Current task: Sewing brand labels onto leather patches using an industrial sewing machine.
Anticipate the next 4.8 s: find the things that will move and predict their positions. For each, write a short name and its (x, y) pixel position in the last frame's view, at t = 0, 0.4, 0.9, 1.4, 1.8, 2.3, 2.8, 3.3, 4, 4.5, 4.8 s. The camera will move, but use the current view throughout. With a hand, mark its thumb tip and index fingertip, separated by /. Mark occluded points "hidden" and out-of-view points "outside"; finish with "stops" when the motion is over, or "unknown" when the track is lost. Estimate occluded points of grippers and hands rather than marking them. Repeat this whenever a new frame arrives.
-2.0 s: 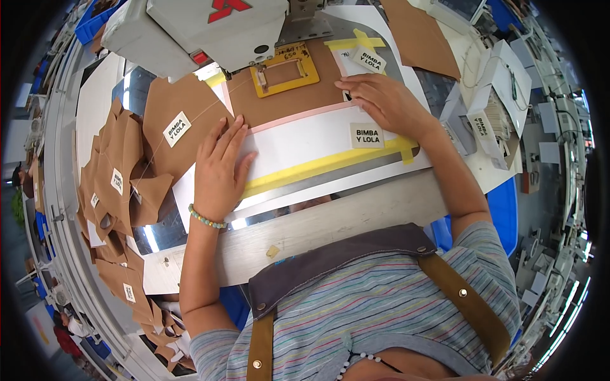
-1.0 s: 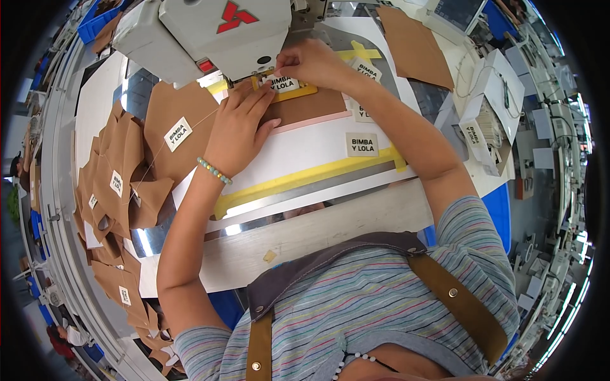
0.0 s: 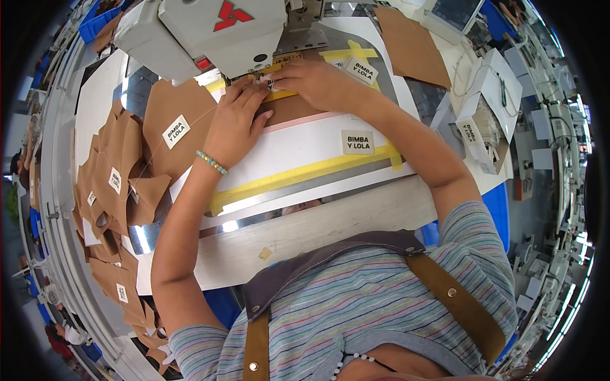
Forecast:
brown leather piece: (289, 105) (283, 104) (281, 106) (276, 98) (281, 88) (285, 86) (270, 102) (270, 105) (263, 89) (261, 91) (270, 97)
white BIMBA Y LOLA label: (272, 84) (275, 83) (280, 83) (274, 73) (275, 70) (276, 70) (256, 86) (258, 87) (257, 73) (264, 75) (264, 75)
left hand: (265, 113)/(267, 91) (248, 119)/(252, 93) (240, 118)/(245, 97) (238, 116)/(242, 95) (244, 113)/(245, 91) (248, 109)/(251, 85) (251, 109)/(258, 93) (250, 110)/(258, 94) (239, 104)/(240, 81) (216, 123)/(211, 92) (226, 121)/(222, 91)
right hand: (295, 85)/(279, 83) (296, 87)/(271, 88) (297, 87)/(272, 91) (289, 77)/(267, 81) (303, 71)/(287, 69) (394, 32)/(387, 26) (387, 38)/(379, 33) (384, 39)/(376, 33) (385, 36)/(376, 32) (343, 68)/(333, 54) (329, 105)/(322, 91)

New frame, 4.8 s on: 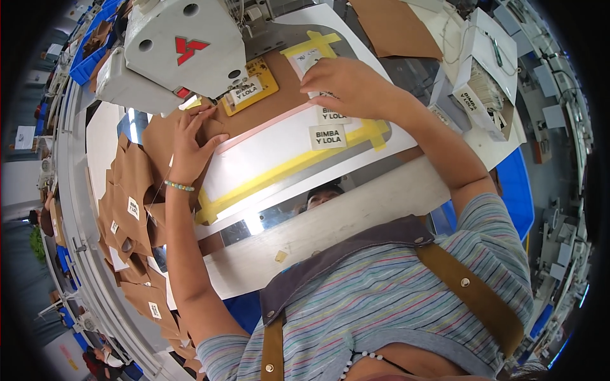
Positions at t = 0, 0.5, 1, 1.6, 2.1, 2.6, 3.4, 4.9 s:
brown leather piece: (260, 106) (264, 103) (192, 155) (184, 158) stops
white BIMBA Y LOLA label: (246, 90) (258, 93) (188, 168) (181, 160) stops
stack of brown leather pieces: (397, 29) (397, 29) (397, 29) (396, 24) (391, 21) (393, 20) (381, 45) (388, 51)
left hand: (223, 138)/(213, 110) (229, 131)/(230, 125) (178, 207)/(180, 202) (173, 174)/(158, 158) (175, 172)/(170, 150) (226, 177)/(227, 161) (229, 178)/(230, 163) (229, 171)/(231, 159)
right hand: (315, 103)/(306, 90) (296, 124)/(296, 112) (318, 114)/(317, 110) (404, 49)/(398, 38) (405, 42)/(400, 41) (393, 43)/(382, 32) (380, 58)/(380, 51) (355, 98)/(356, 96)

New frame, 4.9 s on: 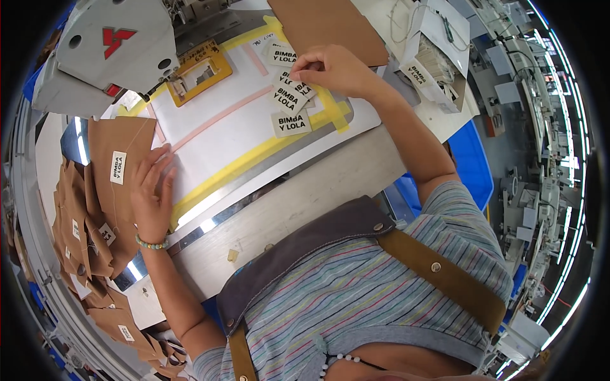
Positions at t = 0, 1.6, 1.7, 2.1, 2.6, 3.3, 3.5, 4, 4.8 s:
brown leather piece: hidden (319, 24) (320, 25) (321, 24) (314, 19) (241, 56) (216, 88) (211, 98) (212, 95)
white BIMBA Y LOLA label: (290, 80) hidden hidden hidden (282, 57) stops
left hand: (168, 171)/(169, 157) (312, 60)/(311, 56) (311, 60)/(310, 55) (313, 57)/(310, 53) (281, 42)/(279, 38) (214, 124)/(217, 113) (181, 143)/(181, 136) (183, 172)/(174, 143) (195, 170)/(178, 137)
right hand: (295, 78)/(296, 76) (343, 54)/(334, 49) (343, 55)/(334, 50) (342, 54)/(338, 47) (355, 45)/(361, 35) (304, 48)/(278, 40) (270, 76)/(250, 65) (271, 119)/(259, 91) (283, 111)/(265, 82)

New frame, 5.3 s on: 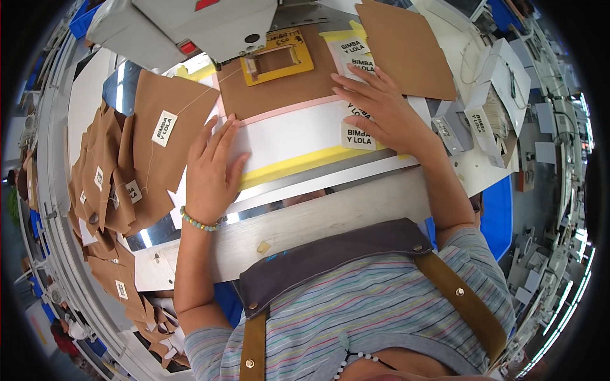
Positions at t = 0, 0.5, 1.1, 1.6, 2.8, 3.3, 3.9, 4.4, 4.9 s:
white BIMBA Y LOLA label: (360, 68) (360, 68) (363, 69) (288, 62) (277, 65) (271, 67) (273, 68) (272, 58) (270, 53)
left hand: (242, 155)/(236, 121) (240, 157)/(238, 125) (239, 156)/(240, 125) (262, 151)/(267, 120) (265, 100)/(265, 73) (243, 102)/(243, 75) (238, 104)/(238, 79) (235, 103)/(235, 77) (234, 104)/(231, 79)
right hand: (348, 121)/(337, 88) (362, 101)/(355, 77) (369, 61)/(368, 58) (290, 49)/(288, 48) (303, 67)/(288, 60) (294, 73)/(271, 73) (297, 68)/(269, 71) (291, 59)/(263, 65) (308, 48)/(283, 49)

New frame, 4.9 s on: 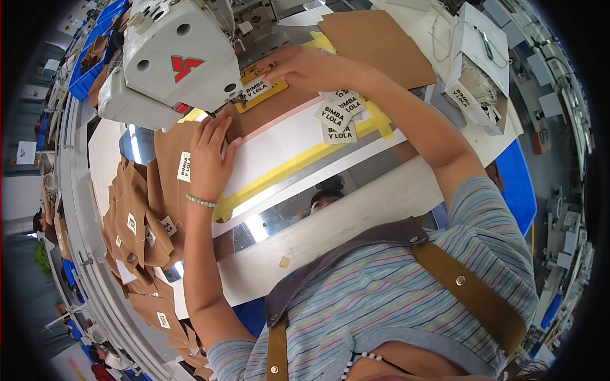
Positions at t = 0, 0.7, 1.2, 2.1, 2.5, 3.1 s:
brown leather piece: (267, 106) (263, 118) (261, 122) (254, 110) (250, 115) (261, 117)
white BIMBA Y LOLA label: (255, 89) (244, 106) (240, 110) (232, 101) (233, 101) (255, 99)
left hand: (236, 139)/(228, 119) (246, 131)/(243, 109) (245, 132)/(245, 115) (239, 129)/(236, 105) (216, 146)/(201, 122) (228, 140)/(222, 127)
right hand: (285, 76)/(265, 82) (351, 16)/(341, 15) (347, 20)/(341, 18) (337, 28)/(331, 24) (316, 41)/(305, 32) (297, 121)/(296, 103)

